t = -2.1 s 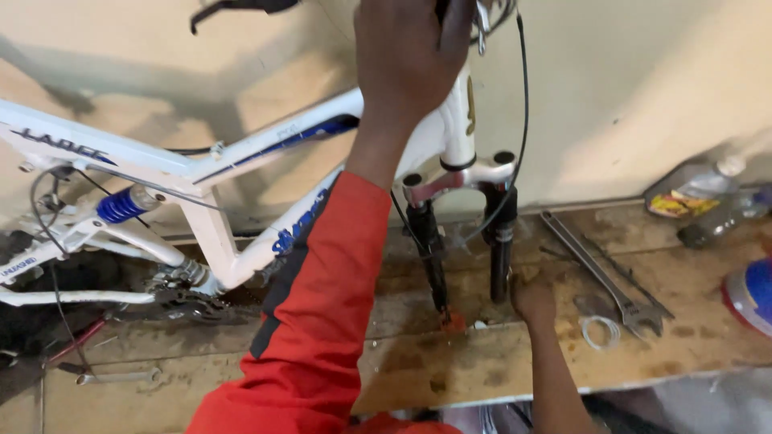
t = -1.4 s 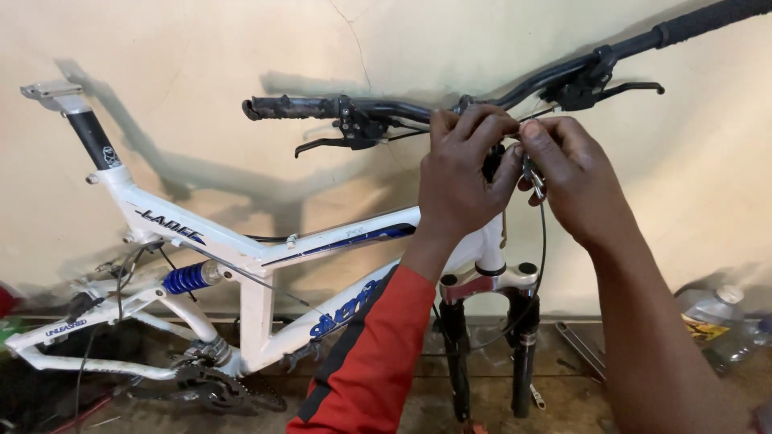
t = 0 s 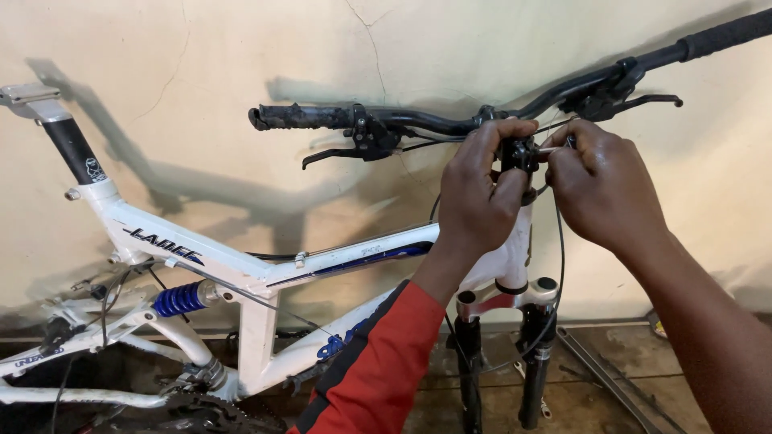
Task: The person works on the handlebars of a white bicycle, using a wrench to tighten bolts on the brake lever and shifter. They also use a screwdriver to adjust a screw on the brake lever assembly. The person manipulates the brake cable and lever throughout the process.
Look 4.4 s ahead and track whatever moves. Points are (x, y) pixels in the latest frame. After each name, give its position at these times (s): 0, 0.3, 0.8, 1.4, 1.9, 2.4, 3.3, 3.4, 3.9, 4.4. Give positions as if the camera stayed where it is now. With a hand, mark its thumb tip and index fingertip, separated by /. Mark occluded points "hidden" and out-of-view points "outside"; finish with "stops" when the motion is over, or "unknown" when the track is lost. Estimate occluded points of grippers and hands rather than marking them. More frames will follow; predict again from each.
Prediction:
left hand: (511, 174)/(529, 131) (505, 170)/(528, 134) (507, 168)/(531, 135) (536, 173)/(541, 137) (550, 172)/(554, 144) (556, 184)/(546, 132) (568, 159)/(562, 154) (572, 160)/(564, 157) stops
right hand: (563, 155)/(547, 161) (561, 156)/(547, 160) (562, 161)/(546, 154) (559, 155)/(553, 148) (573, 124)/(539, 162) (585, 130)/(555, 160) (568, 117)/(557, 148) (573, 121)/(562, 145) (594, 106)/(584, 123) (558, 86)/(544, 123)

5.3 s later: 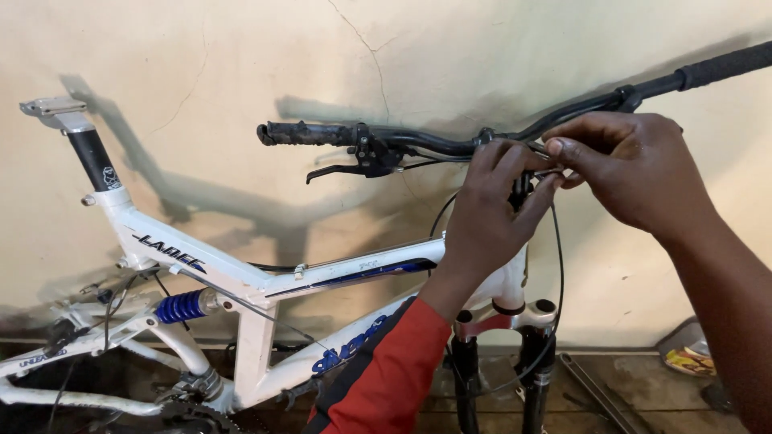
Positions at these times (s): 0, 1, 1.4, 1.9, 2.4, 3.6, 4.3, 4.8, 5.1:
folding hex key multi-tool: (549, 157) (540, 163) (540, 163) (541, 164) (547, 184) (562, 174) (549, 181) (562, 179) (568, 158)
left hand: (555, 179)/(547, 171) (546, 180)/(511, 148) (532, 179)/(521, 158) (533, 178)/(527, 152) (528, 171)/(522, 148) (531, 174)/(548, 150) (521, 199)/(535, 153) (516, 198)/(517, 139) (511, 196)/(516, 142)
right hand: (550, 145)/(547, 145) (515, 123)/(512, 144) (521, 112)/(519, 154) (571, 117)/(552, 139) (607, 157)/(567, 178) (539, 167)/(532, 157) (549, 191)/(547, 163) (563, 190)/(542, 150) (555, 179)/(565, 157)

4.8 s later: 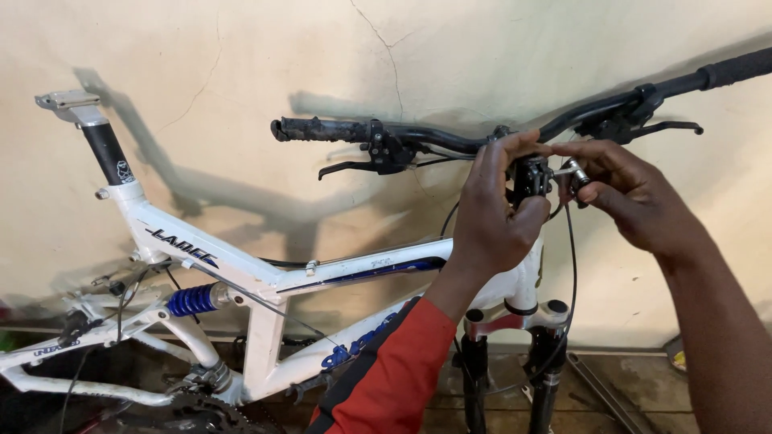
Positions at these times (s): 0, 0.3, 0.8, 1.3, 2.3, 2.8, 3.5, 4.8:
folding hex key multi-tool: (579, 181) (585, 160) (587, 181) (588, 174) (587, 191) (585, 173) (576, 181) (562, 179)
left hand: (533, 200)/(535, 140) (528, 199)/(535, 143) (516, 196)/(538, 150) (497, 176)/(521, 144) (500, 177)/(524, 146) (501, 177)/(524, 147) (506, 179)/(532, 155) (502, 182)/(527, 160)
right hand: (580, 192)/(558, 151) (572, 180)/(583, 159) (548, 201)/(553, 183) (566, 194)/(572, 178) (573, 173)/(553, 199) (555, 182)/(552, 169) (574, 158)/(563, 192) (561, 181)/(556, 174)

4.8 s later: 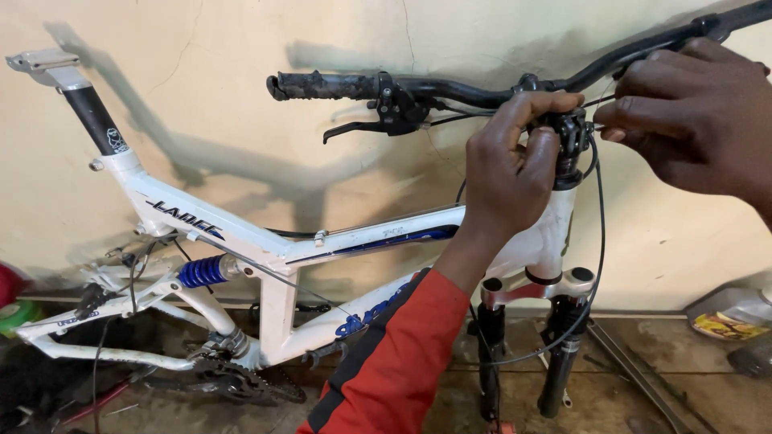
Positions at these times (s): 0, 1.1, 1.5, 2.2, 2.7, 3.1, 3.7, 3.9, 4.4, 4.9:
folding hex key multi-tool: (606, 127) (617, 137) (617, 195) (632, 130) (639, 128) (627, 136) (632, 149) (633, 147) (637, 142) (641, 148)
left hand: (540, 131)/(570, 104) (549, 131)/(580, 105) (552, 133)/(588, 104) (558, 127)/(592, 97) (557, 127)/(589, 100) stops
right hand: (604, 129)/(599, 122) (603, 129)/(621, 137) (603, 197)/(621, 208) (625, 125)/(617, 147) (617, 141)/(598, 146) (601, 143)/(604, 164) (611, 146)/(600, 154) (612, 147)/(602, 151) (603, 139)/(617, 160) (598, 142)/(634, 158)

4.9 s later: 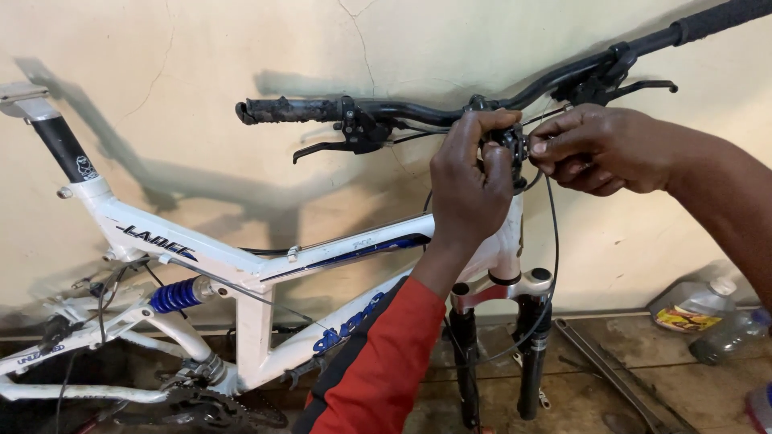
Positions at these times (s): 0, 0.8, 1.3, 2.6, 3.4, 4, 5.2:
folding hex key multi-tool: (567, 159) (546, 143) (554, 144) (544, 151) (551, 147) (563, 168) (569, 190)
left hand: (490, 146)/(513, 123) (493, 144)/(517, 119) (495, 141)/(517, 121) (532, 164)/(542, 124) (534, 159)/(548, 132) (543, 158)/(555, 144) (547, 171)/(546, 174)
right hand: (531, 156)/(562, 168) (529, 151)/(555, 164) (533, 146)/(550, 173) (548, 155)/(549, 166) (546, 152)/(531, 154) (583, 149)/(536, 112) (548, 393)/(549, 388)

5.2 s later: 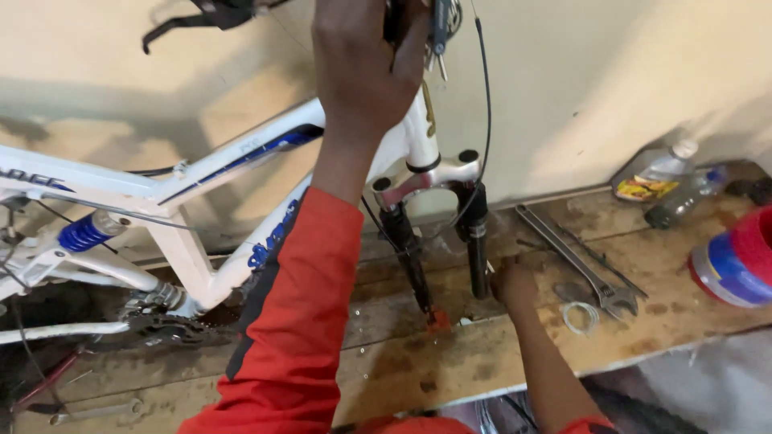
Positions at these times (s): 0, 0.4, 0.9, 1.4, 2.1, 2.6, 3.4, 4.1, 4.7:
folding hex key multi-tool: (442, 27) (440, 3) (434, 4) (425, 7) (421, 3) (425, 5) (424, 4) (428, 4) (433, 6)
small silver open-end wrench: (491, 269) (500, 225) (547, 6) outside outside outside outside outside outside
left hand: (413, 2)/(407, 6) outside outside outside outside outside outside outside outside
right hand: (498, 273)/(501, 269) (513, 266)/(506, 267) (548, 74)/(514, 82) (497, 41)/(461, 54) (509, 25)/(476, 18) (468, 35)/(452, 8) (459, 40)/outside (509, 24)/outside (502, 22)/outside

